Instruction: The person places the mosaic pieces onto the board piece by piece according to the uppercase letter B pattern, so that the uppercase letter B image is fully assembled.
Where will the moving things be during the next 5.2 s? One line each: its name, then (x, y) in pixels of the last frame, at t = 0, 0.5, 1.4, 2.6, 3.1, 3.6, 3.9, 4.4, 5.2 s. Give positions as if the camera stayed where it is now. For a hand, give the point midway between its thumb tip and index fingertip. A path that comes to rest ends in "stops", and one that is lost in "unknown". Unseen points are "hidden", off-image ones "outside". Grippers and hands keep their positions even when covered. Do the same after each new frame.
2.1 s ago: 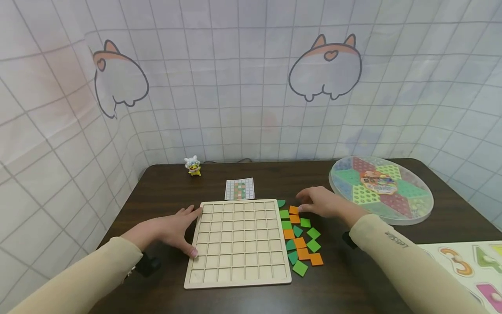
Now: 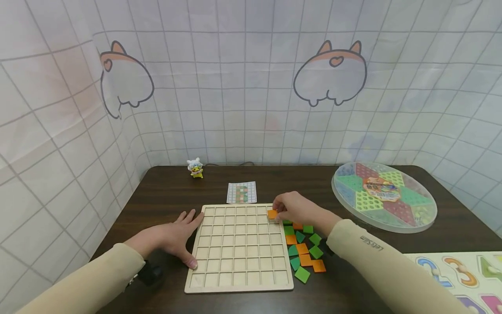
orange square tile: (272, 215) (234, 217) (229, 220) stops
light green square tile: (308, 229) (308, 229) (308, 229) (308, 229) (308, 229) (310, 228) (310, 227) (311, 226) (299, 213)
right hand: (273, 213) (237, 217) (231, 217) (294, 214) (295, 223) (295, 223) (296, 223) (307, 224) (296, 212)

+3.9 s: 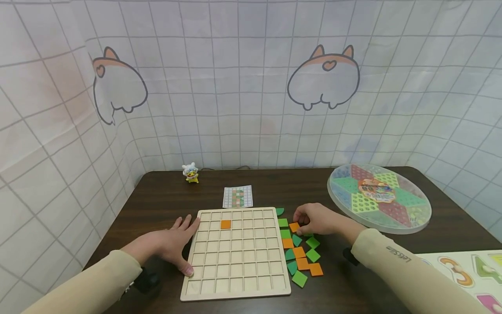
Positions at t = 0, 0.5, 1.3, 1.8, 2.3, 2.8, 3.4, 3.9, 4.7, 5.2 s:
light green square tile: (307, 230) (308, 229) (295, 216) (254, 220) (236, 224) stops
right hand: (293, 226) (304, 227) (293, 215) (253, 218) (236, 222) (235, 223) (257, 210) (284, 213) (291, 224) (292, 225)

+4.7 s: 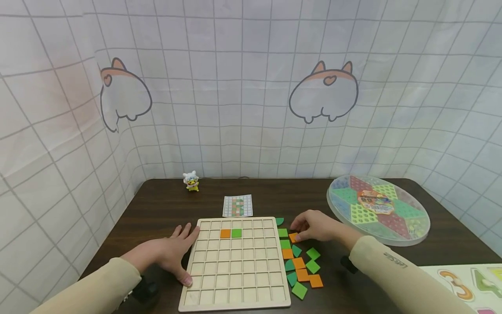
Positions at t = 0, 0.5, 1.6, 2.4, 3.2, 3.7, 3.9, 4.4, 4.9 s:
dark green quarter-circle tile: (279, 221) (279, 221) (279, 221) (259, 221) (247, 232) stops
right hand: (290, 233) (292, 234) (275, 221) (257, 219) (245, 230) (246, 231) (247, 229) (258, 222) (292, 223)

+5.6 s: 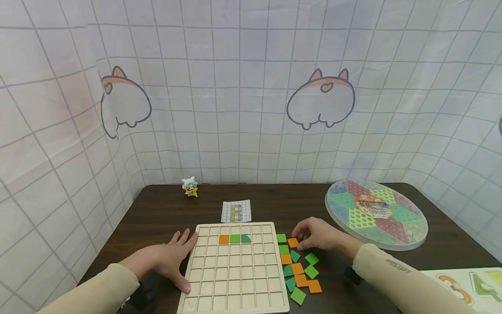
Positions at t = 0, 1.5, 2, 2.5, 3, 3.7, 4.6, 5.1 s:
orange square tile: (293, 242) (247, 247) stops
right hand: (292, 240) (249, 247) (247, 246) (248, 246) (249, 245) (279, 233) (292, 250) (293, 254)

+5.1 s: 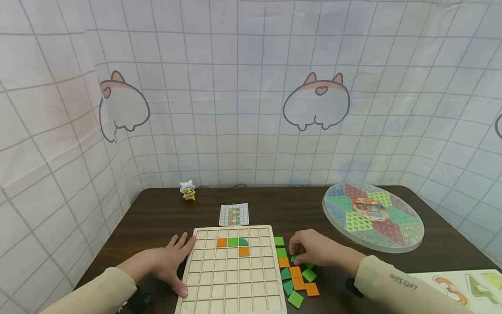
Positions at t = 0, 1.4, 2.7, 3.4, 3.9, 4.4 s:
dark green quarter-circle tile: (293, 258) hidden (244, 262) stops
right hand: (290, 257) (254, 248) (244, 259) (244, 260) (246, 259) (267, 246)

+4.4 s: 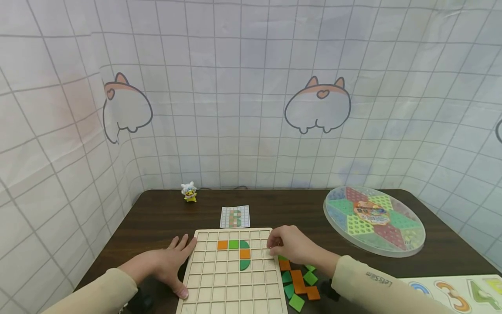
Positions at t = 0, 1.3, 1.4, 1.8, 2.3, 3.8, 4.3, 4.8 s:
light green square tile: hidden (281, 242) (282, 241) (262, 240) (233, 262) stops
right hand: (268, 248) (281, 240) (281, 239) (263, 240) (235, 259) (232, 262) (253, 248) (282, 248)

